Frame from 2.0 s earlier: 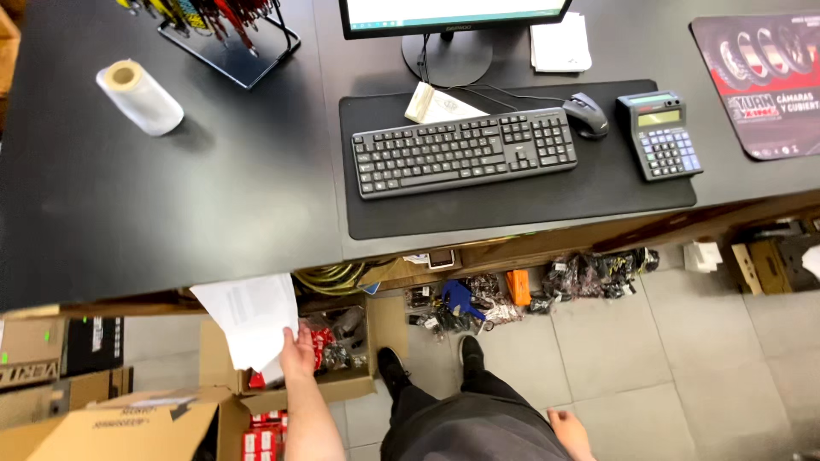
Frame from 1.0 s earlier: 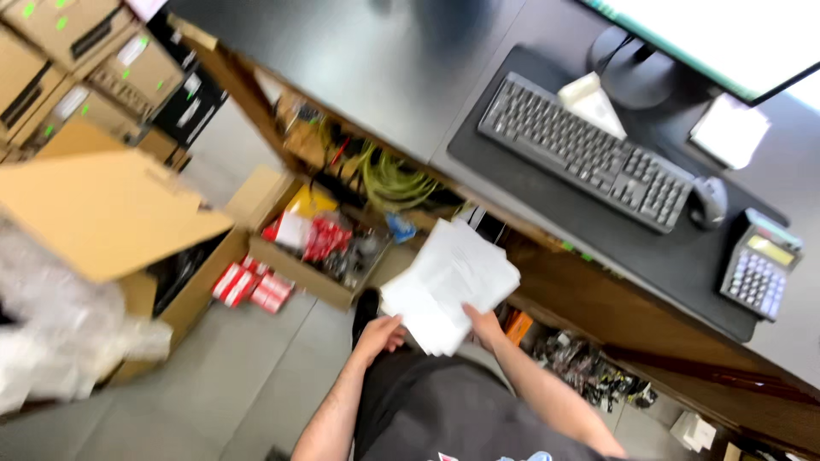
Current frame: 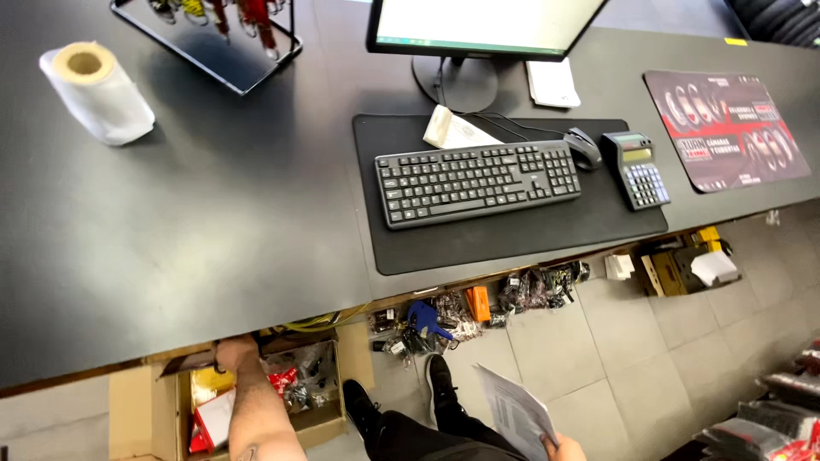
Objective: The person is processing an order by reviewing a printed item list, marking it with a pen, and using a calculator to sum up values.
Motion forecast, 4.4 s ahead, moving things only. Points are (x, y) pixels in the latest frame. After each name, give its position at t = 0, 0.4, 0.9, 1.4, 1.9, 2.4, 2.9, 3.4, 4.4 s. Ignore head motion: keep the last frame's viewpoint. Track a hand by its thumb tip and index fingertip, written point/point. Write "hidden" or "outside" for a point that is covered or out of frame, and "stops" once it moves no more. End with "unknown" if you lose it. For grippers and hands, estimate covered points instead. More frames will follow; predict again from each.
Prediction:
stack of printed white paper sheets: (516, 412) (519, 415) (527, 420) (475, 385) (443, 339) (424, 310) (411, 187) (315, 211) (307, 223)
red ballpoint pen: hidden hidden hidden hidden (365, 382) (343, 331) (317, 269) (258, 273) (389, 278)
left hand: (243, 335)/(243, 347) (238, 334)/(226, 359) (229, 321)/(227, 339) (322, 376)/(322, 380) (343, 360)/(379, 339) (378, 348)/(369, 343) (339, 254)/(328, 253) (278, 261)/(260, 265) (343, 307)/(362, 334)
right hand: (538, 432)/(543, 434) (542, 435)/(545, 437) (548, 441)/(549, 445) (503, 396)/(496, 397) (491, 337)/(471, 326) (468, 316)/(463, 329) (424, 228)/(419, 226) (377, 254)/(393, 224) (410, 284)/(403, 270)

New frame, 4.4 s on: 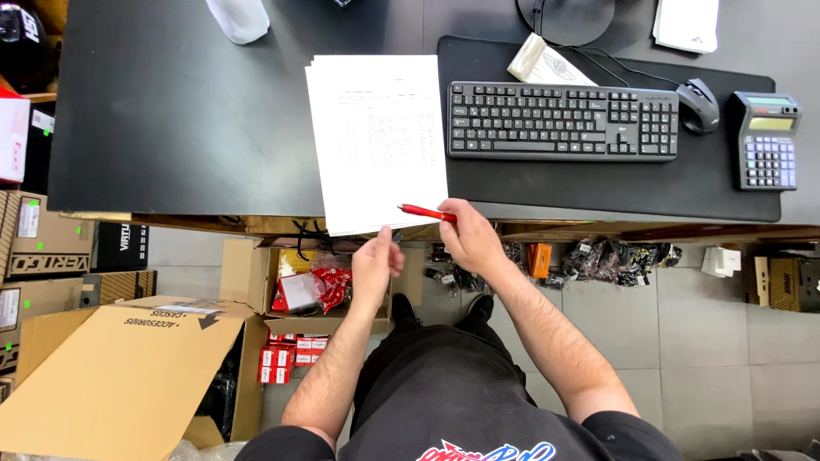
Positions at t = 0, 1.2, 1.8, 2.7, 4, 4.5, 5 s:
red ballpoint pen: (428, 213) (382, 160) (376, 152) (388, 147) stops
left hand: (384, 228)/(396, 253) (267, 151)/(261, 177) (332, 176)/(313, 131) stops
right hand: (445, 222)/(442, 208) (405, 166)/(399, 152) (405, 157)/(399, 150) (420, 152)/(416, 143) (420, 153)/(419, 144) (426, 156)/(425, 145) (422, 153)/(421, 141)

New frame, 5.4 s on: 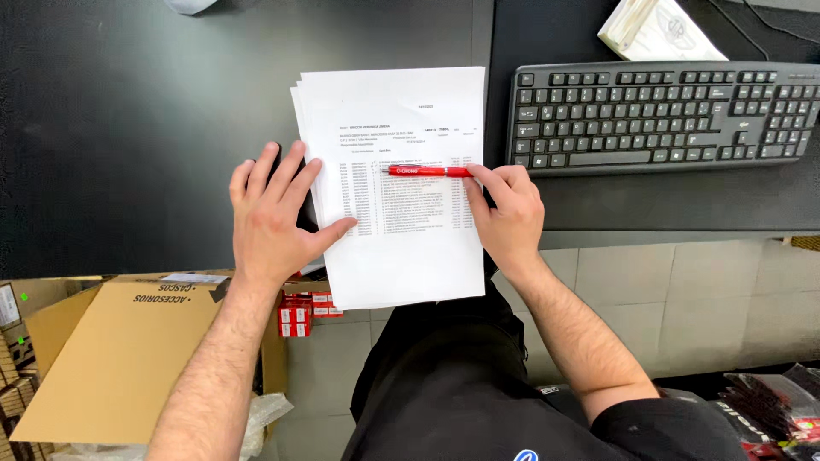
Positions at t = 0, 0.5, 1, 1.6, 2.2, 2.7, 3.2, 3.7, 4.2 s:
right hand: (471, 178)/(469, 168) (474, 181)/(470, 173) (474, 181)/(469, 166) (476, 182)/(469, 172) (479, 185)/(469, 174) (471, 184)/(465, 171) (472, 182)/(465, 171) (470, 186)/(466, 170) (486, 187)/(486, 172)

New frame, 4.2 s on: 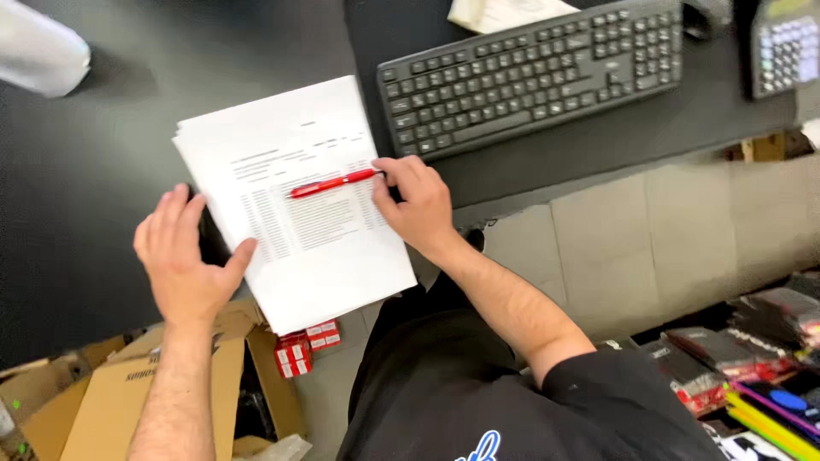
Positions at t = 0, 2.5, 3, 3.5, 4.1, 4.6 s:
left hand: (252, 239)/(199, 200) (155, 229)/(100, 250) (157, 229)/(101, 248) (160, 225)/(98, 253) stops

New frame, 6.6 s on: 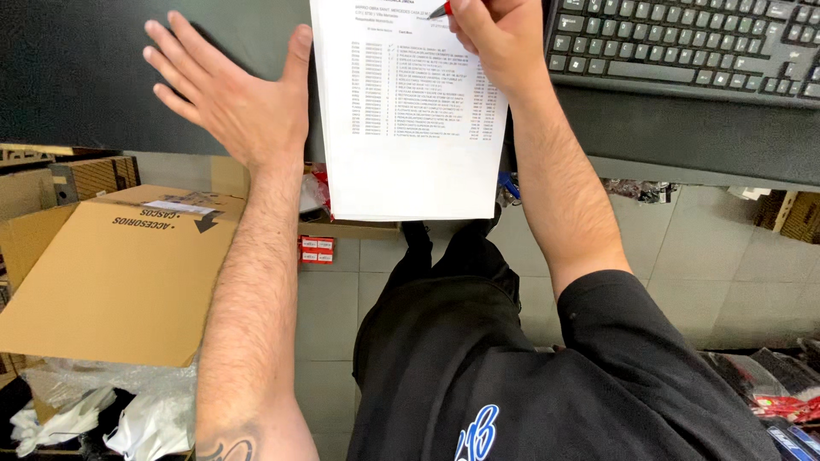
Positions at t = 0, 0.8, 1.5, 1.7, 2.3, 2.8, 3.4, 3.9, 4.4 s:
red ballpoint pen: (447, 8) outside outside outside (449, 3) outside stops
left hand: (305, 26)/(169, 20) (327, 36)/(193, 14) stops
right hand: outside/(461, 24) outside/(450, 17) (402, 36)/(407, 47) (403, 35)/(408, 51) (404, 36)/(411, 50) (407, 31)/(408, 43) (425, 15)/(422, 28) (424, 16)/(417, 24) (416, 18)/(414, 31)

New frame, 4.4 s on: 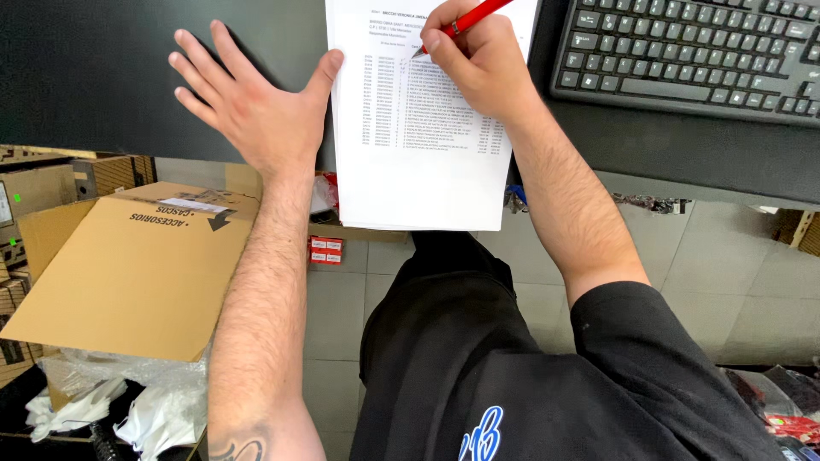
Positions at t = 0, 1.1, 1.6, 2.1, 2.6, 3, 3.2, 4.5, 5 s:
red ballpoint pen: (469, 18) (472, 19) (473, 21) (473, 23) (469, 27) (473, 39) (459, 99) (471, 140) (472, 121)
right hand: (429, 34)/(427, 46) (436, 34)/(428, 41) (430, 36)/(428, 48) (431, 37)/(428, 50) (430, 43)/(431, 59) (456, 64)/(467, 58) (479, 113)/(492, 100) (514, 130)/(517, 133) (514, 127)/(515, 115)

